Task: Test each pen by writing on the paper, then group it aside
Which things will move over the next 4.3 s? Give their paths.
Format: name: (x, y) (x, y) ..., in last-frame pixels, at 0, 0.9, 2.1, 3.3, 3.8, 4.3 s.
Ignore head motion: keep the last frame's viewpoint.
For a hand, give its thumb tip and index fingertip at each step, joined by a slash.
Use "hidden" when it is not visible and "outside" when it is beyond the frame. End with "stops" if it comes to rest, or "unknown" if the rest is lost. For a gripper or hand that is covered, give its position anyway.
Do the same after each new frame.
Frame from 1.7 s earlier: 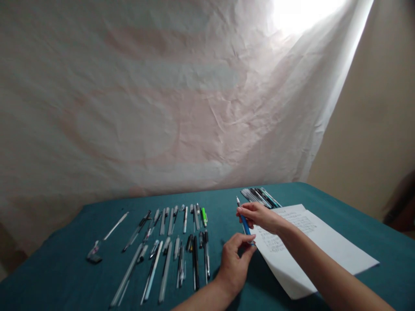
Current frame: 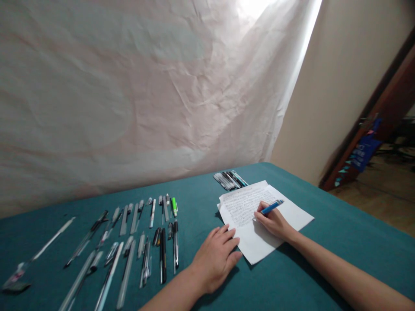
blue pen: (270, 208) (270, 209) (273, 206) (216, 220) (222, 177) (238, 177)
right hand: (256, 214)/(259, 217) (256, 213)/(260, 217) (257, 210)/(260, 214) (222, 210)/(217, 199) (219, 178)/(222, 174) (237, 175)/(240, 177)

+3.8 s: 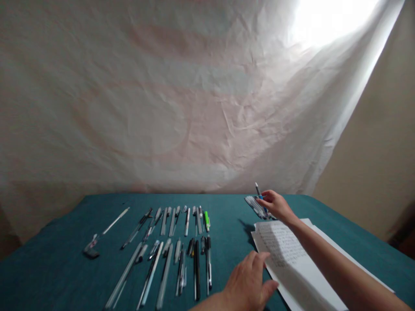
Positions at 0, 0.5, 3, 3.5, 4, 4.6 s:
blue pen: (261, 200) (276, 204) (278, 208) stops
clear pen with black grip: (209, 263) (209, 263) (222, 267) (231, 251) (237, 238) (249, 254)
clear pen cap with black clip: (203, 245) (203, 245) (214, 240) (225, 231) (228, 233) (228, 233)
left hand: (276, 290)/(271, 258) (275, 287)/(269, 265) (273, 258)/(281, 284) (239, 240)/(243, 245) (229, 240)/(226, 236) (239, 237)/(242, 240)
right hand: (258, 200)/(261, 197) (275, 201)/(277, 204) (224, 254)/(214, 256) (238, 249)/(228, 246) (244, 246)/(238, 235) (246, 251)/(241, 246)

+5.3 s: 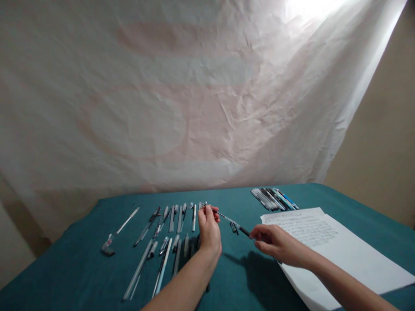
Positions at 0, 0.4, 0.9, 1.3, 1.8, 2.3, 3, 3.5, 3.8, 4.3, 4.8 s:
thin ink refill: (222, 216) (223, 216) (232, 218) hidden hidden hidden hidden hidden hidden hidden hidden
clear pen cap with black clip: (233, 227) (233, 227) (233, 227) (233, 227) (237, 229) (240, 231) (243, 237) (245, 242) stops
small pen tip cone: (237, 231) (237, 231) hidden hidden hidden hidden (248, 232) (241, 232) (236, 219) (233, 219) (237, 225)
left hand: (209, 205)/(214, 209) (209, 206)/(213, 209) (230, 212)/(232, 214) (234, 225)/(238, 220) (237, 236)/(243, 231) (237, 235)/(245, 233) (250, 240)/(251, 233) (243, 235)/(241, 227) (236, 221)/(233, 216) (231, 217)/(229, 217) (235, 218)/(235, 221)
right hand: (259, 245)/(252, 244) (259, 243)/(253, 243) (256, 242)/(251, 242) (252, 230)/(248, 228) (252, 234)/(248, 231) (254, 232)/(252, 231) (253, 230)/(251, 234) (249, 232)/(249, 237) (250, 236)/(245, 237) (247, 241)/(250, 251) (247, 242)/(250, 251)

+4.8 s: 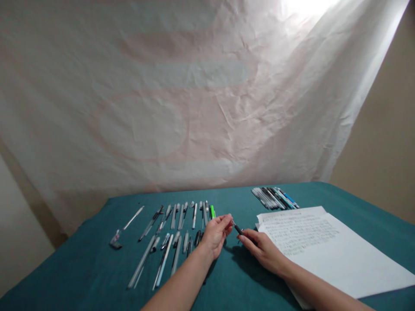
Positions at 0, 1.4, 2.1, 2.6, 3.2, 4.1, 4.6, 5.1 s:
clear pen with black grip: (244, 236) (246, 237) (247, 238) (247, 239) (247, 240) (247, 238) (250, 234) (278, 214)
left hand: (231, 216)/(231, 219) (235, 220)/(235, 222) (236, 220)/(237, 220) (235, 220)/(238, 221) (233, 220)/(236, 219) (235, 217)/(236, 216) (233, 217)/(234, 215) (265, 243)/(268, 235)
right hand: (241, 238)/(244, 247) (242, 236)/(246, 242) (239, 239)/(244, 236) (243, 234)/(246, 247) (243, 234)/(244, 248) (243, 235)/(244, 240) (248, 231)/(243, 219) (263, 214)/(258, 213)

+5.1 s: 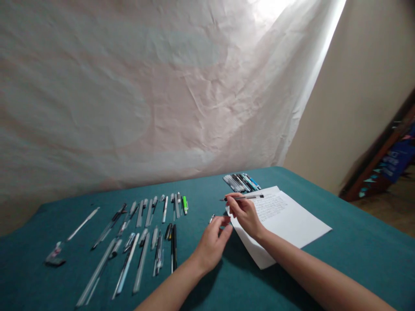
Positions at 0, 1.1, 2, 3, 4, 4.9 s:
clear pen with black grip: (243, 198) (284, 213) (283, 213) (286, 212) (229, 221) (211, 222)
clear pen cap with black clip: (211, 219) (211, 219) (211, 219) (211, 219) (194, 208) (192, 204)
left hand: (231, 226)/(234, 219) (252, 271)/(257, 249) (253, 273)/(255, 249) (246, 259)/(249, 242) (205, 207)/(206, 201) (198, 200)/(198, 199)
right hand: (230, 200)/(226, 199) (269, 217)/(272, 222) (269, 217)/(272, 222) (270, 214)/(274, 221) (224, 219)/(222, 219) (219, 228)/(207, 221)

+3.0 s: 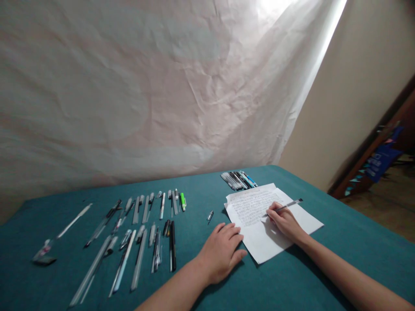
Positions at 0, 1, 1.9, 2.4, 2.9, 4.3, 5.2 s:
clear pen with black grip: (283, 208) (230, 216) (211, 218) (216, 227) (204, 211) (240, 180) (242, 182)
clear pen cap with black clip: (210, 217) (196, 203) (194, 199) (198, 207) (190, 203) hidden hidden
black pen cap: (166, 228) (166, 228) (166, 228) (166, 228) (166, 228) (166, 228) (163, 238)
left hand: (246, 253)/(248, 237) (204, 202)/(206, 197) (198, 196)/(197, 195) (200, 202)/(200, 204) (190, 198)/(191, 200) (206, 216)/(205, 210) (166, 240)/(167, 233)
right hand: (268, 210)/(271, 217) (226, 214)/(223, 215) (219, 223)/(208, 216) (218, 226)/(206, 223) (216, 213)/(210, 208) (240, 178)/(241, 177) (192, 264)/(182, 271)

